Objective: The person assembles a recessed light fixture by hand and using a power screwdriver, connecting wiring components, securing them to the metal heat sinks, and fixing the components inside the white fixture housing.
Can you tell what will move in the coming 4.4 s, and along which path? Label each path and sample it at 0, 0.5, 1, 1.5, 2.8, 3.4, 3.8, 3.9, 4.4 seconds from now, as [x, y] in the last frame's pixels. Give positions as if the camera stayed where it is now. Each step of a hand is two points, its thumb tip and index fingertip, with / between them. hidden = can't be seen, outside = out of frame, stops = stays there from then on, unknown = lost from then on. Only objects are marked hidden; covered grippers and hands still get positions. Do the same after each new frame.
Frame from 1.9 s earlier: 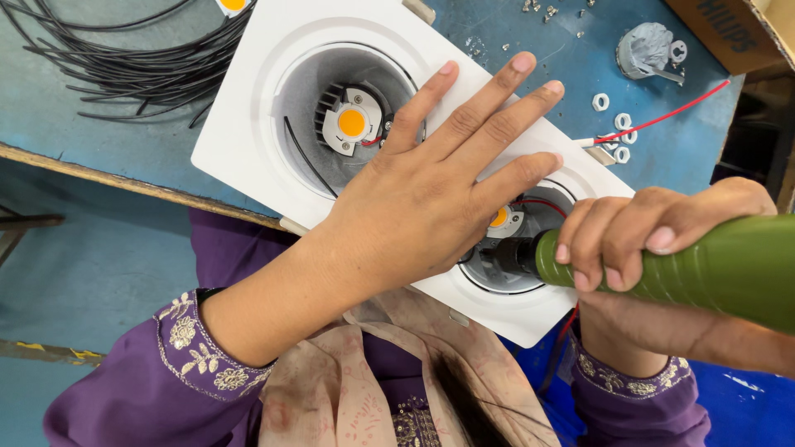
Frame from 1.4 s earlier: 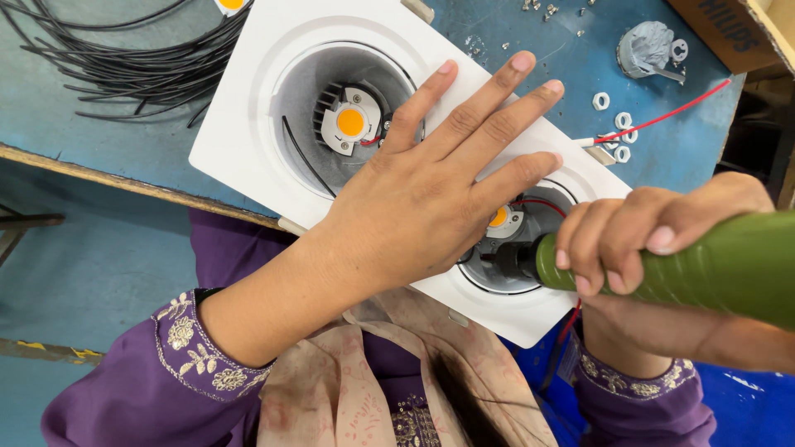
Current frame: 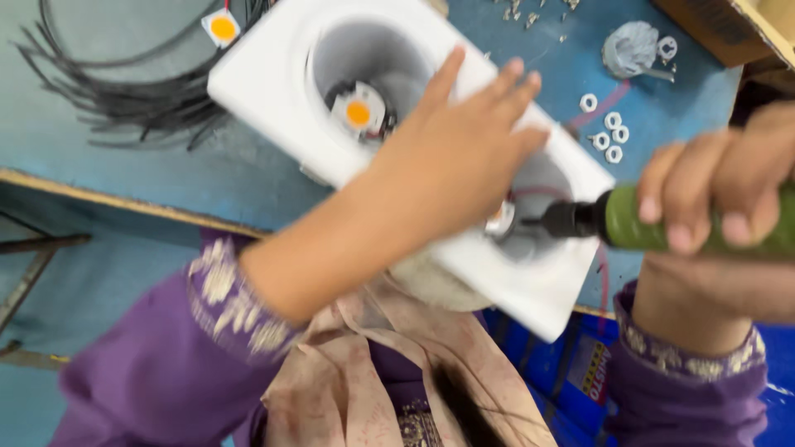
white two-socket light fixture housing: [429, 149] [414, 169] [413, 171] [413, 170] [411, 168] [411, 168] [411, 169] [412, 170] [413, 152]
green power screwdriver: [683, 217] [638, 258] [631, 261] [631, 261] [636, 262] [633, 267] [627, 263] [631, 267] [666, 253]
left hand: [496, 172]/[533, 132] [491, 203]/[528, 149] [491, 203]/[530, 146] [492, 212]/[531, 147] [482, 192]/[527, 145] [481, 190]/[524, 145] [479, 188]/[524, 148] [480, 187]/[525, 148] [518, 216]/[522, 205]
right hand: outside/[768, 190] [749, 313]/[680, 257] [759, 350]/[661, 258] [753, 351]/[672, 260] [747, 340]/[689, 263] [732, 296]/[688, 260] [723, 324]/[675, 261] [710, 295]/[684, 260] [742, 292]/[725, 288]

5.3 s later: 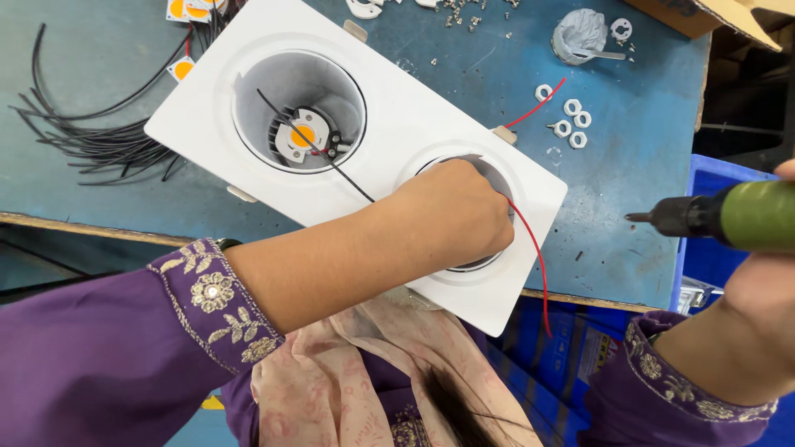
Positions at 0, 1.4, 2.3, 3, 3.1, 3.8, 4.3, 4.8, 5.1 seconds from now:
white two-socket light fixture housing: [366, 159] [379, 188] [372, 168] [364, 166] [364, 165] [374, 155] [375, 155] [367, 153] [369, 152]
green power screwdriver: [752, 216] [735, 44] stops
left hand: [464, 228]/[465, 223] [461, 258]/[466, 249] [466, 165]/[475, 154] [456, 187]/[463, 172] [451, 190]/[454, 173] [426, 179]/[424, 177] [432, 204]/[428, 205] [434, 203]/[431, 204] [429, 200]/[429, 198]
right hand: [765, 236]/[781, 224] [454, 343]/[535, 234] [452, 248]/[461, 211] [450, 225]/[467, 192] [449, 223]/[467, 195] [453, 208]/[465, 187] [453, 210]/[463, 187] [500, 193]/[499, 158] [505, 191]/[510, 151]

